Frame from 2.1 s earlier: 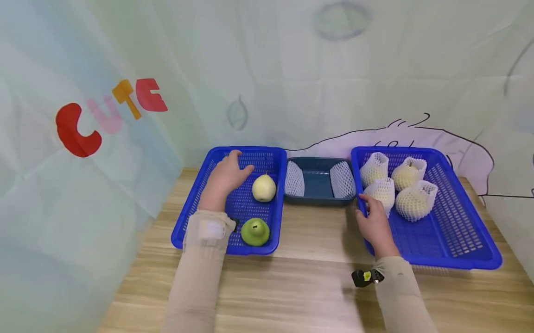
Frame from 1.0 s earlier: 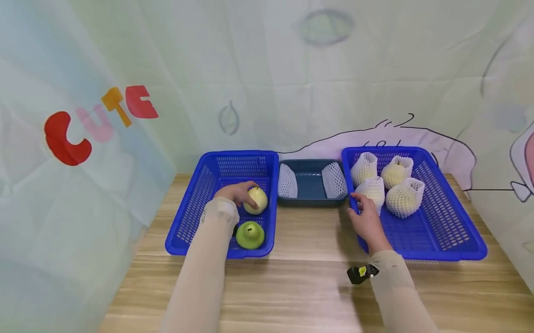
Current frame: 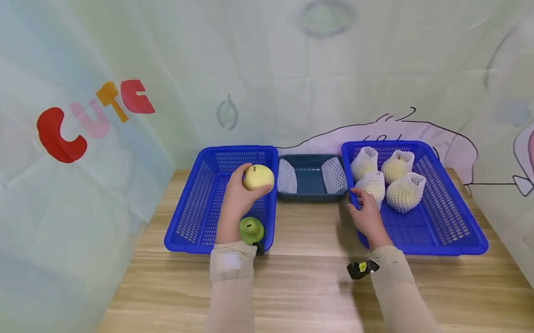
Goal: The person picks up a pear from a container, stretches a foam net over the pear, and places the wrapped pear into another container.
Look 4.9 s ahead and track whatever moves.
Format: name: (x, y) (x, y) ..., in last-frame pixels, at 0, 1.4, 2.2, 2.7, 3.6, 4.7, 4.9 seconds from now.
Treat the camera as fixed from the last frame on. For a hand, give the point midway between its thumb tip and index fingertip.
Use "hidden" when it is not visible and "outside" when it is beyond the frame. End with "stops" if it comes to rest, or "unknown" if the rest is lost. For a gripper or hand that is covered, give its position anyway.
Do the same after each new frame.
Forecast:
pale yellow pear: (259, 179) (314, 215) (311, 219) stops
white foam net: (334, 176) (334, 176) (331, 174) (323, 174) (309, 175) (314, 195) (313, 197)
left hand: (250, 174) (305, 209) (266, 204) (266, 204) (276, 199) stops
right hand: (339, 196) (339, 196) (325, 177) unknown

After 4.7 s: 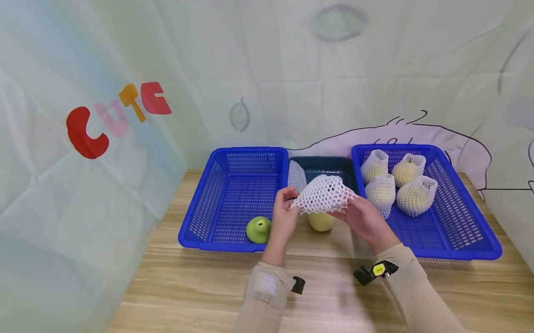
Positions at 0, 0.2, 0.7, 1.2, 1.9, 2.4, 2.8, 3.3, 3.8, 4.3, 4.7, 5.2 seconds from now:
white foam net: (324, 195) (322, 198) (325, 203) (322, 206) (328, 193) (322, 199) (322, 208) (322, 215) (322, 216) (322, 216) (324, 219) (325, 223)
left hand: (289, 198) (288, 199) (293, 196) (296, 198) (304, 199) (290, 191) (293, 195) (295, 204) (294, 205) (295, 212) (296, 211) (300, 222)
right hand: (329, 193) (331, 189) (332, 191) (333, 195) (332, 186) (331, 189) (333, 196) (327, 203) (324, 203) (325, 206) (331, 207) (331, 206)

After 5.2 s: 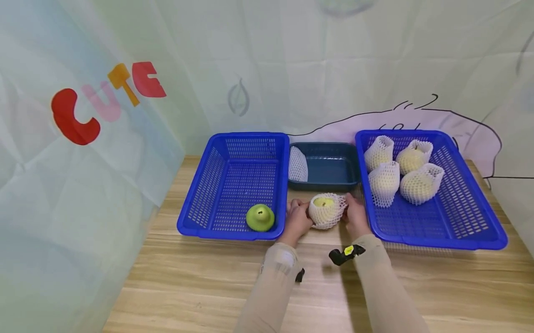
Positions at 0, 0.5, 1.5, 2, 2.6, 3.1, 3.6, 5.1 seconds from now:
pale yellow pear: (325, 211) (327, 213) (319, 191) (328, 198) (327, 199) (337, 202) (400, 195) (400, 215)
white foam net: (326, 212) (329, 215) (319, 191) (328, 195) (327, 196) (338, 200) (399, 195) (400, 214)
left hand: (301, 211) (307, 212) (308, 192) (317, 194) (314, 196) (324, 199) (294, 199) (273, 191)

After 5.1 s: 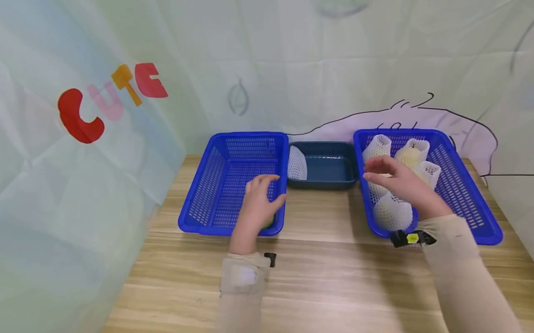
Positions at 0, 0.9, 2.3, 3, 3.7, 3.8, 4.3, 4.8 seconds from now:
green pear: (270, 221) (261, 216) (308, 183) (326, 203) (325, 207) (324, 207) (318, 209) (318, 209)
left hand: (272, 189) (256, 210) (295, 179) (316, 194) (315, 200) (314, 201) (307, 197) (273, 205)
right hand: (353, 170) (343, 185) stops

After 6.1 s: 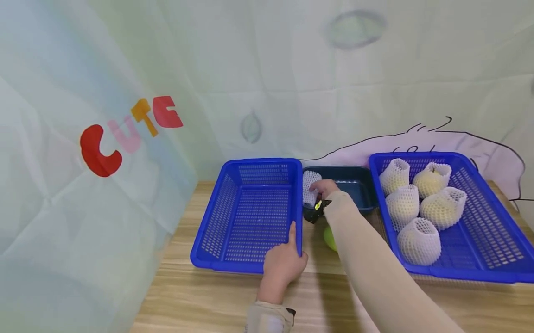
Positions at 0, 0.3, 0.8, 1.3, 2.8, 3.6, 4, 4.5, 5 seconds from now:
green pear: (330, 238) (330, 238) (330, 238) (330, 238) (330, 238) (330, 238) (330, 238) (330, 238) (340, 230)
white foam net: (310, 188) (320, 175) (347, 189) (339, 210) (336, 214) (340, 220) (337, 227) (338, 231) (338, 224)
left hand: (287, 234) (288, 235) (306, 217) (309, 212) (312, 217) (312, 218) (311, 225) (314, 234) (319, 230)
right hand: (301, 189) (317, 168) (340, 183) (342, 206) (346, 214) (349, 211) (344, 222) (342, 231) (332, 231)

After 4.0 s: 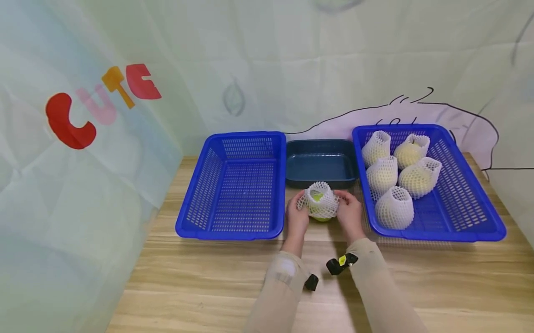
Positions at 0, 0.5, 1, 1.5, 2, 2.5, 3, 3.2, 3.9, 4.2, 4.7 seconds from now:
green pear: (321, 207) (321, 207) (321, 203) (324, 185) (347, 195) (364, 203) (382, 202) (386, 199) (389, 197) (395, 192) (448, 183)
white foam net: (320, 201) (320, 205) (321, 198) (324, 179) (347, 188) (364, 198) (384, 197) (387, 194) (382, 196) (388, 191) (443, 185)
left hand: (294, 200) (298, 208) (302, 204) (305, 190) (321, 199) (333, 203) (349, 204) (349, 199) (349, 202) (330, 197) (261, 200)
right hand: (327, 196) (324, 205) (315, 205) (322, 187) (348, 171) (356, 188) (379, 186) (384, 183) (372, 186) (381, 181) (435, 170)

